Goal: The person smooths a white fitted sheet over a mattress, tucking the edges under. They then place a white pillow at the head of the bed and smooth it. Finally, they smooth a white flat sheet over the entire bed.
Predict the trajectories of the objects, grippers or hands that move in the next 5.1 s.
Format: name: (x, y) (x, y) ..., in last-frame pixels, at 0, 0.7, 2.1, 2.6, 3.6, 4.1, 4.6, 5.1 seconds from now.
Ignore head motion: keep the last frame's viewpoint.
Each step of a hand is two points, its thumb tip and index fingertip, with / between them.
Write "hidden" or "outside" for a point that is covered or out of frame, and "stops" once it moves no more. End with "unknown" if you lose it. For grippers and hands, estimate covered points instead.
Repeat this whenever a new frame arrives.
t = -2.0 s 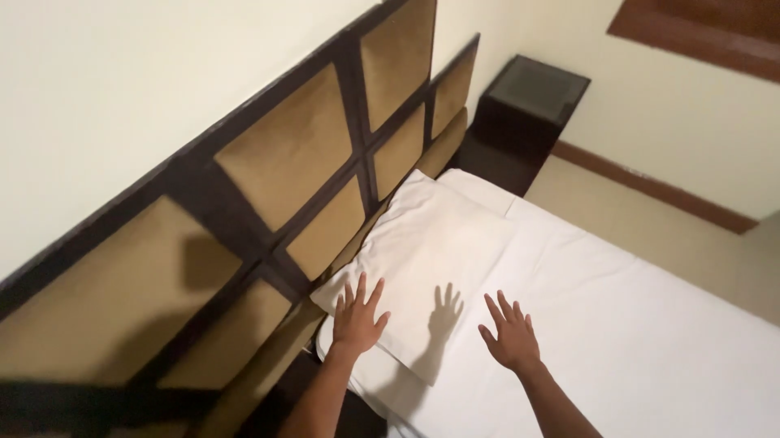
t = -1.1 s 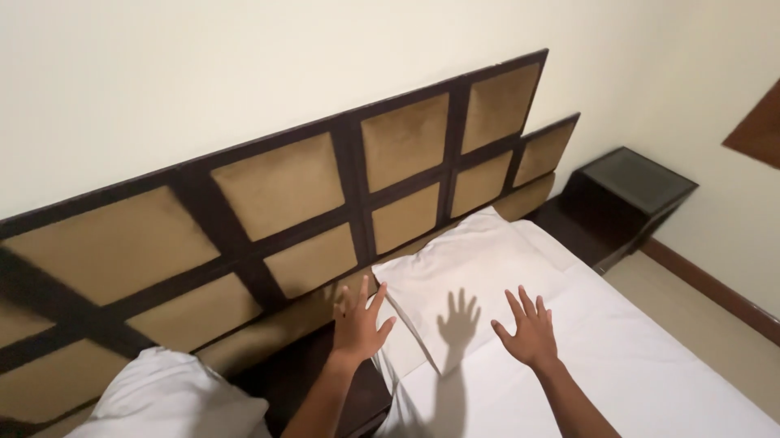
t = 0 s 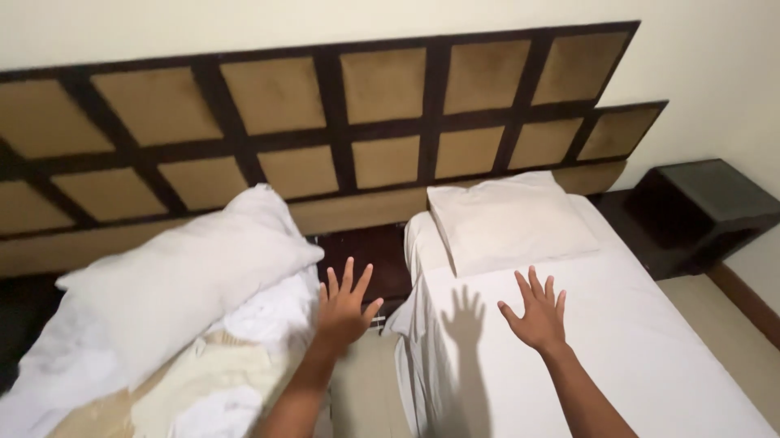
left hand: (380, 304)/(370, 266) outside/(385, 402) outside outside unknown
right hand: (500, 305)/(519, 273) (575, 434)/(590, 390) outside outside unknown

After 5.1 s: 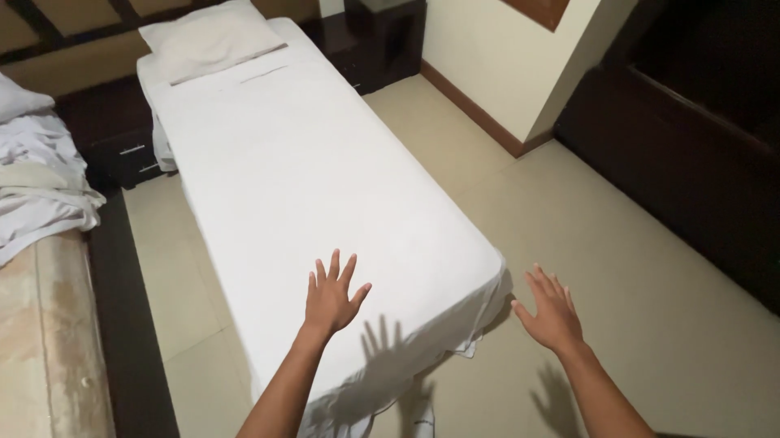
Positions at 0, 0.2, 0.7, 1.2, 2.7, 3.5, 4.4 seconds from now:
left hand: (369, 286)/(352, 255) (378, 257)/(361, 230) (396, 250)/(381, 232) (413, 238)/(395, 224) (419, 227)/(400, 213) (423, 223)/(407, 205) (427, 210)/(410, 196)
right hand: (515, 302)/(528, 270) (505, 269)/(516, 240) (483, 251)/(486, 227) (453, 223)/(448, 203) (440, 214)/(432, 191) (446, 210)/(443, 190) (460, 228)/(448, 200)

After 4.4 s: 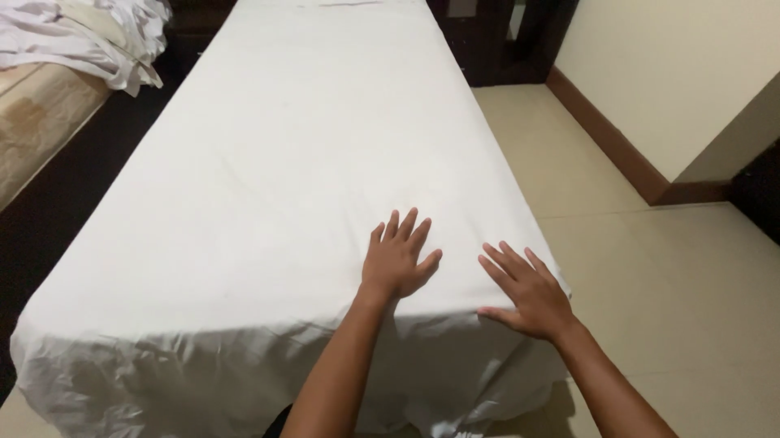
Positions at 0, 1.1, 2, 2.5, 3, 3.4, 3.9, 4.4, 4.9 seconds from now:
left hand: (438, 253)/(424, 219) (453, 294)/(458, 278) (446, 301)/(457, 287) (445, 309)/(458, 296) (445, 307)/(457, 295) (446, 307)/(457, 296) (449, 308)/(458, 298) (496, 321)/(493, 285) (500, 296)/(510, 285)
right hand: (478, 312)/(482, 255) (496, 297)/(487, 269) (508, 296)/(494, 282) (508, 309)/(495, 296) (509, 312)/(499, 299) (509, 314)/(498, 302) (510, 315)/(498, 300) (531, 298)/(536, 268) (552, 287)/(546, 269)

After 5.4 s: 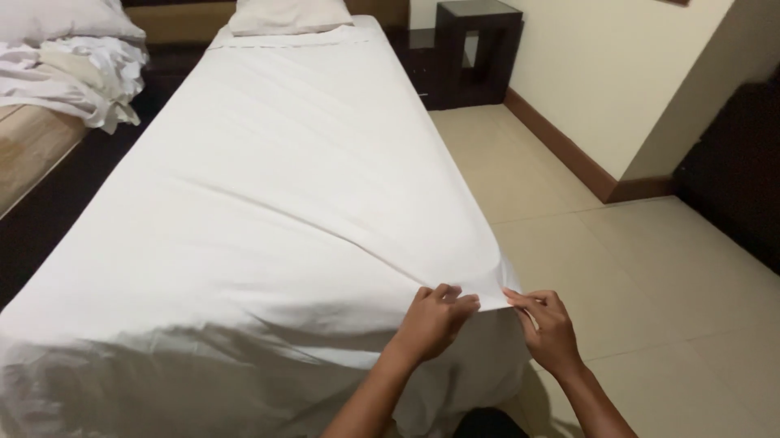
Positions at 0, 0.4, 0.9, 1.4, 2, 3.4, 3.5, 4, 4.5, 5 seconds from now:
left hand: (465, 314)/(474, 304) (322, 302)/(312, 266) (307, 281)/(310, 267) (288, 296)/(295, 286) (227, 312)/(226, 300) (129, 357)/(136, 343) (127, 362)/(132, 342) (70, 377)/(59, 360) (12, 353)/outside (6, 346)/(6, 340)
right hand: (517, 311)/(506, 295) (454, 302)/(455, 278) (356, 288)/(357, 261) (354, 294)/(349, 288) (341, 305)/(340, 297) (200, 337)/(180, 316) (193, 341)/(176, 318) (151, 329)/(143, 303) (72, 347)/(64, 308) (75, 334)/(60, 313)

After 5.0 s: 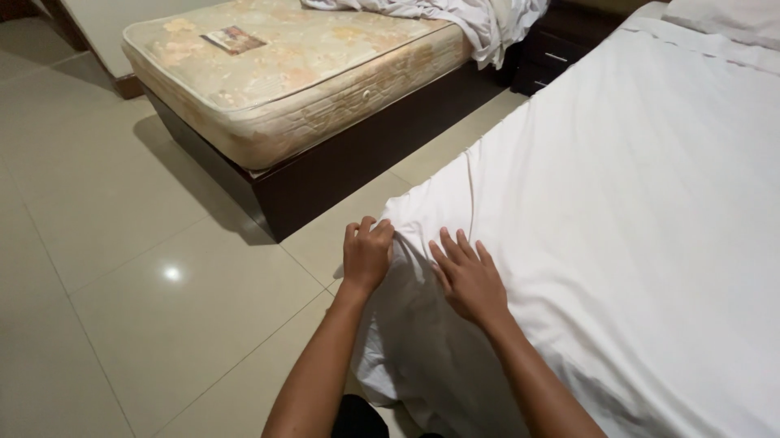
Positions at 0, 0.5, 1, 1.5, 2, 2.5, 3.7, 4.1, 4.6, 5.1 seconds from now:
left hand: (387, 237)/(389, 232) (344, 254)/(343, 248) (457, 285)/(454, 253) (482, 300)/(499, 282) (490, 301)/(499, 290) (548, 317)/(541, 290) outside/(763, 417) outside outside outside
right hand: (434, 269)/(432, 242) (398, 273)/(392, 259) (464, 298)/(468, 264) (511, 322)/(504, 287) (517, 321)/(509, 296) (561, 328)/(559, 304) outside outside outside outside

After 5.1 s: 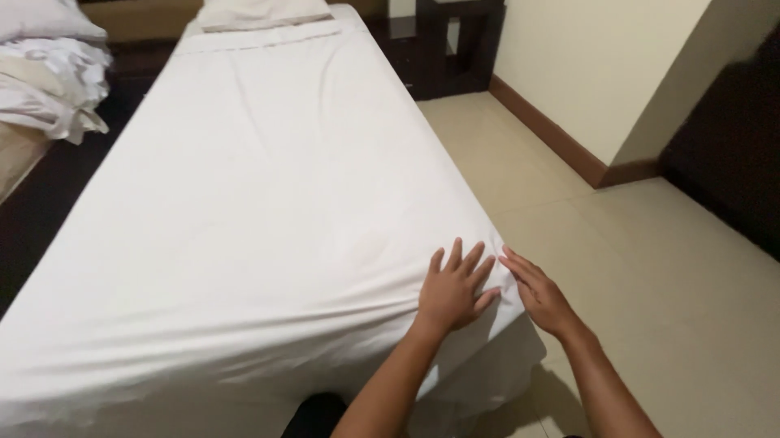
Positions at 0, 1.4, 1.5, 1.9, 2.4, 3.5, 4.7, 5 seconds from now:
left hand: (496, 293)/(491, 256) (473, 304)/(478, 272) (469, 292)/(475, 276) (455, 299)/(460, 291) (338, 321)/(340, 301) (245, 331)/(212, 293) (184, 353)/(176, 323) (118, 365)/(110, 339)
right hand: (519, 279)/(502, 255) (509, 285)/(508, 256) (495, 295)/(487, 263) (495, 297)/(480, 274) (424, 310)/(416, 276) (425, 267)/(426, 237) (225, 354)/(205, 309) (209, 356)/(193, 304)

